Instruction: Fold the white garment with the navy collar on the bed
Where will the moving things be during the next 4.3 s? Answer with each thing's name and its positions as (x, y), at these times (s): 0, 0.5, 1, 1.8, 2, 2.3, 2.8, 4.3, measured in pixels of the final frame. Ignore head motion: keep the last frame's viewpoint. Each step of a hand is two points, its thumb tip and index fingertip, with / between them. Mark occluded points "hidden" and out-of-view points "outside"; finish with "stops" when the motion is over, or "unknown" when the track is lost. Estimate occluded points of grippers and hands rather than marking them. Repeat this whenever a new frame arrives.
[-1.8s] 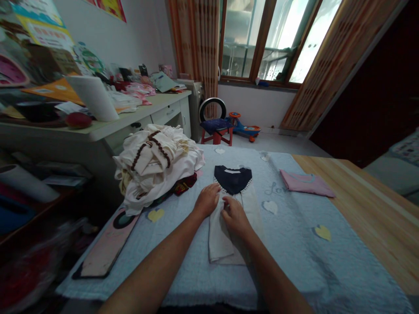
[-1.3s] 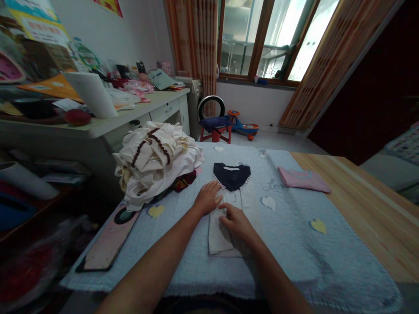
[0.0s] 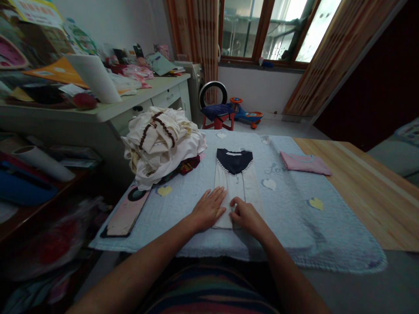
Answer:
left hand: (225, 208)/(228, 194) (230, 220)/(230, 200) (231, 220)/(232, 202) (234, 184)/(233, 172) (234, 184)/(233, 173) (235, 178)/(236, 170) (238, 176)/(240, 168) (231, 175)/(238, 174)
right hand: (233, 214)/(229, 208) (246, 204)/(240, 193) (243, 210)/(237, 200) (245, 176)/(240, 170) (244, 177)/(241, 171) (244, 177)/(240, 171) (244, 177)/(240, 171) (237, 167)/(233, 162)

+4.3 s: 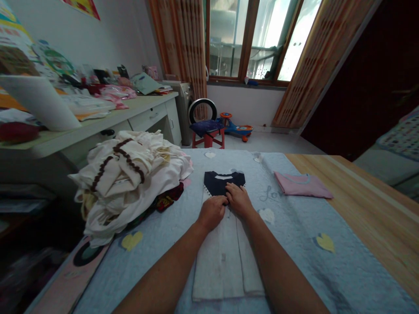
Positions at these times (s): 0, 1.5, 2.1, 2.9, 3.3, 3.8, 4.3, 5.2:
left hand: (221, 207)/(229, 205) (217, 190)/(213, 178) (214, 186)/(213, 179) (214, 185)/(211, 175) (210, 183)/(211, 176) (211, 185)/(212, 178) (221, 198)/(225, 189) (221, 196)/(225, 190)
right hand: (228, 194)/(224, 188) (226, 194)/(228, 184) (223, 195)/(222, 186) (218, 199)/(224, 184) unknown

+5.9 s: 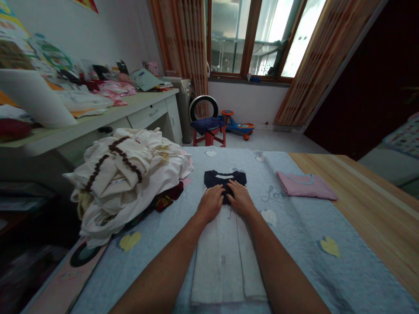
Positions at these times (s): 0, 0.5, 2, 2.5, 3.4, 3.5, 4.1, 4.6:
left hand: (222, 196)/(226, 191) (222, 198)/(226, 195) (223, 199)/(229, 198) stops
right hand: (228, 195)/(226, 185) (230, 193)/(224, 187) (230, 191)/(227, 184) (229, 193)/(224, 186) (227, 189)/(227, 180) (227, 189)/(228, 179) (229, 186)/(235, 176) (233, 185)/(238, 174)

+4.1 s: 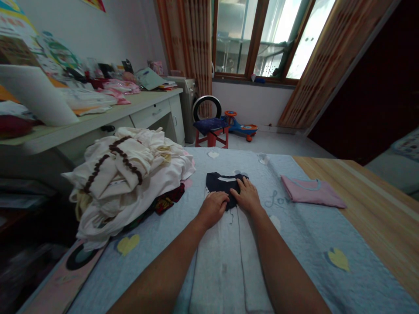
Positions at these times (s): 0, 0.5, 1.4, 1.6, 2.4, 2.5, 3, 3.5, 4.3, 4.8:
left hand: (225, 203)/(230, 203) (225, 203)/(230, 203) (225, 203)/(230, 203) (225, 203)/(230, 203) (225, 203)/(231, 203) (225, 203)/(231, 203) (222, 200)/(228, 199) (220, 198)/(223, 191) (217, 187)/(217, 178) (229, 206)/(233, 201)
right hand: (231, 190)/(238, 179) (236, 188)/(241, 177) (239, 187)/(243, 179) (240, 187)/(242, 179) (240, 186)/(237, 178) (237, 187)/(232, 181) (231, 190)/(233, 181) (226, 194)/(225, 185) (227, 193)/(226, 184) (235, 189)/(231, 182)

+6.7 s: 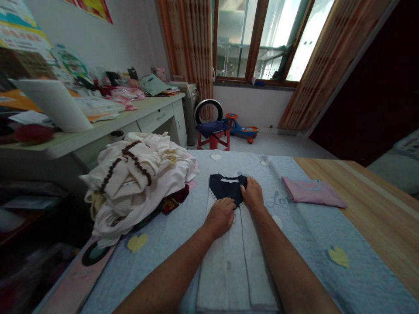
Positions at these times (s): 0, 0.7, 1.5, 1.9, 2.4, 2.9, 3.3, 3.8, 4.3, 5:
right hand: (242, 185)/(246, 178) (240, 198)/(241, 189) (240, 201)/(242, 188) (243, 197)/(246, 186) (247, 200)/(247, 187) (245, 196)/(249, 186) (251, 196)/(248, 194) (248, 195)/(248, 189) stops

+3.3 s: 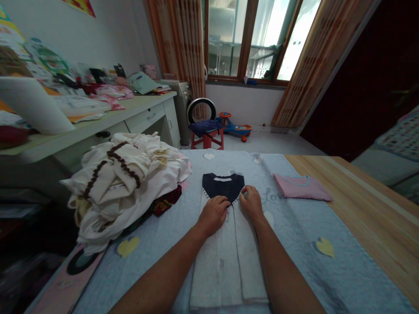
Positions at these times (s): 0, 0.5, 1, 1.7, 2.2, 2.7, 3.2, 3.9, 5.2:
left hand: (225, 210)/(232, 205) (225, 210)/(232, 205) (225, 210)/(232, 205) (225, 210)/(232, 204) (225, 211)/(232, 205) (226, 210)/(232, 204) (218, 204)/(224, 201) (218, 204)/(223, 202) (211, 200)/(216, 193)
right hand: (243, 194)/(241, 192) (241, 193)/(241, 187) (243, 193)/(241, 188) (241, 193)/(240, 187) (236, 196)/(234, 193) (236, 195)/(234, 189) (227, 200)/(223, 192) (227, 199)/(221, 191) (222, 200)/(221, 189)

